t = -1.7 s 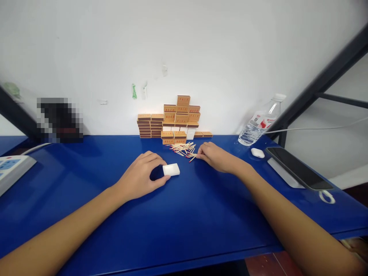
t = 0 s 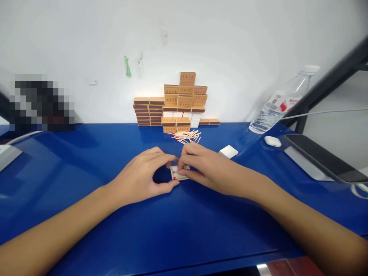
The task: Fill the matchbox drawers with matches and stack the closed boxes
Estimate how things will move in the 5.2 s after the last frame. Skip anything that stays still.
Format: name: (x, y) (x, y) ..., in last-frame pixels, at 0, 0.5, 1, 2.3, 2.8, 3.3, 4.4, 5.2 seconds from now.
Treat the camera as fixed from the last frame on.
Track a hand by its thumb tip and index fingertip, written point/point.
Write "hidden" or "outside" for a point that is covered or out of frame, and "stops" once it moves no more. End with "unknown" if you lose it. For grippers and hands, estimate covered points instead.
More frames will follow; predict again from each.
white matchbox drawer: (178, 173) (176, 155) (175, 157) (173, 159) (177, 165) stops
red-tipped match: (179, 178) (176, 158) (175, 161) hidden hidden hidden hidden hidden
small bunch of matches: hidden (192, 155) (188, 157) (176, 160) hidden hidden hidden hidden
red-tipped match: hidden hidden hidden hidden (195, 158) (196, 153) (183, 167) (180, 165)
left hand: (176, 179)/(178, 165) (172, 165)/(174, 153) (171, 165)/(173, 156) (174, 166)/(174, 157) (175, 170)/(175, 160) (174, 170)/(174, 161) (176, 172)/(178, 163) (175, 170)/(177, 160)
right hand: (181, 174)/(180, 176) (198, 150)/(198, 153) (189, 156)/(189, 159) (175, 159)/(180, 158) (189, 147)/(189, 149) (198, 152)/(201, 155) (194, 145)/(196, 148) (185, 159)/(187, 163)

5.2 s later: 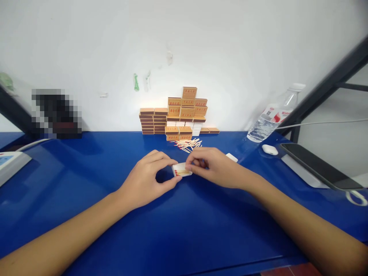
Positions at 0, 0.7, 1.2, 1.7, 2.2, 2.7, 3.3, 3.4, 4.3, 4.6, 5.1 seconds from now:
white matchbox drawer: (182, 170) (179, 169) (179, 171) (184, 176) (180, 172) (180, 173) (178, 170) (178, 171) (183, 174) (180, 171) (175, 169)
red-tipped match: hidden (188, 149) (180, 170) hidden hidden hidden hidden hidden hidden hidden hidden
small bunch of matches: hidden hidden hidden hidden (190, 156) (188, 155) (178, 170) (179, 172) hidden hidden hidden
small bunch of matches: hidden hidden hidden hidden hidden hidden hidden hidden hidden (182, 146) (176, 169)
right hand: (189, 166)/(191, 170) (189, 151)/(194, 155) (184, 163)/(184, 167) (184, 155)/(188, 159) (188, 148)/(191, 149) (190, 155)/(193, 156) (183, 164)/(184, 167) (184, 163)/(184, 167) (192, 148)/(192, 150) (185, 148)/(185, 148) (179, 163)/(180, 165)

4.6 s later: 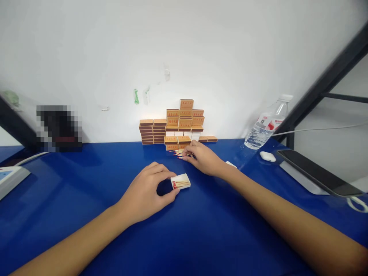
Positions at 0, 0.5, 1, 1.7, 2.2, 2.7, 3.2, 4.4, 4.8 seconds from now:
small bunch of matches: (182, 156) (176, 180) (180, 184) hidden hidden hidden hidden hidden hidden
red-tipped match: hidden hidden hidden (208, 173) (206, 174) (207, 172) (203, 170) (180, 185) hidden
right hand: (185, 157)/(184, 158) (179, 174)/(180, 176) (192, 159)/(197, 160) (205, 163)/(210, 167) (206, 169)/(210, 173) (208, 162)/(209, 162) (205, 168)/(211, 173) (188, 182)/(189, 186) (182, 190)/(181, 192)

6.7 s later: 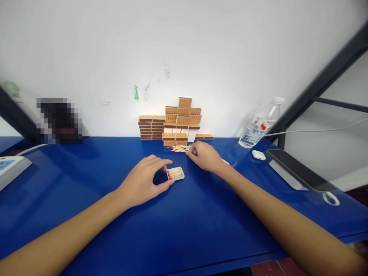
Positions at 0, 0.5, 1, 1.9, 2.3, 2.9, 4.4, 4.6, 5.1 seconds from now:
red-tipped match: (187, 151) (196, 160) (191, 159) hidden hidden hidden hidden hidden hidden
red-tipped match: hidden (196, 162) (194, 169) (193, 168) (192, 168) (192, 169) (193, 170) (186, 163) hidden
right hand: (188, 153)/(192, 155) (204, 158)/(206, 162) (194, 160)/(196, 162) (192, 167)/(199, 172) (194, 167)/(199, 173) (193, 170)/(200, 173) (195, 169)/(198, 172) (188, 164)/(190, 167) (199, 150)/(195, 147)

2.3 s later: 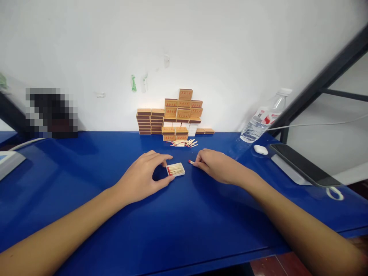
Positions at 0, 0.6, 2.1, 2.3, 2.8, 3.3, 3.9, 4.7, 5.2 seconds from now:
red-tipped match: (193, 163) (193, 164) (193, 165) (186, 158) hidden hidden hidden hidden hidden
red-tipped match: hidden hidden hidden hidden hidden (194, 150) (178, 169) stops
right hand: (194, 162)/(200, 167) (194, 164)/(200, 168) (195, 164)/(198, 166) (188, 158)/(190, 161) (199, 144)/(196, 142) (198, 149)/(200, 153) (182, 166)/(184, 170) (182, 170)/(183, 173) (183, 169)/(182, 173)

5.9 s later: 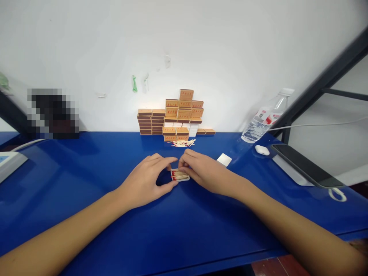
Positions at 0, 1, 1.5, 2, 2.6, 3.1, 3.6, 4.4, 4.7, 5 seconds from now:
white matchbox drawer: (180, 176) (178, 168) (172, 158) (174, 163) (174, 165) (171, 158) (171, 161) (171, 163) stops
small bunch of matches: hidden hidden hidden hidden hidden hidden (188, 144) (177, 153) (176, 148) (174, 158)
left hand: (176, 181)/(179, 165) (172, 173)/(176, 154) (169, 168)/(170, 148) (169, 170)/(171, 152) (170, 171)/(171, 154) (168, 166)/(168, 157) (169, 168)/(168, 159) (169, 169)/(170, 159) (169, 171)/(169, 154) (169, 170)/(169, 151)
right hand: (184, 168)/(183, 171) (194, 148)/(194, 151) (218, 135)/(219, 138) (211, 145)/(213, 146) (215, 123)/(216, 129) (215, 126)/(220, 134) (193, 145)/(190, 142) (182, 154)/(186, 158) (176, 150)/(180, 154) (178, 160)/(180, 164)

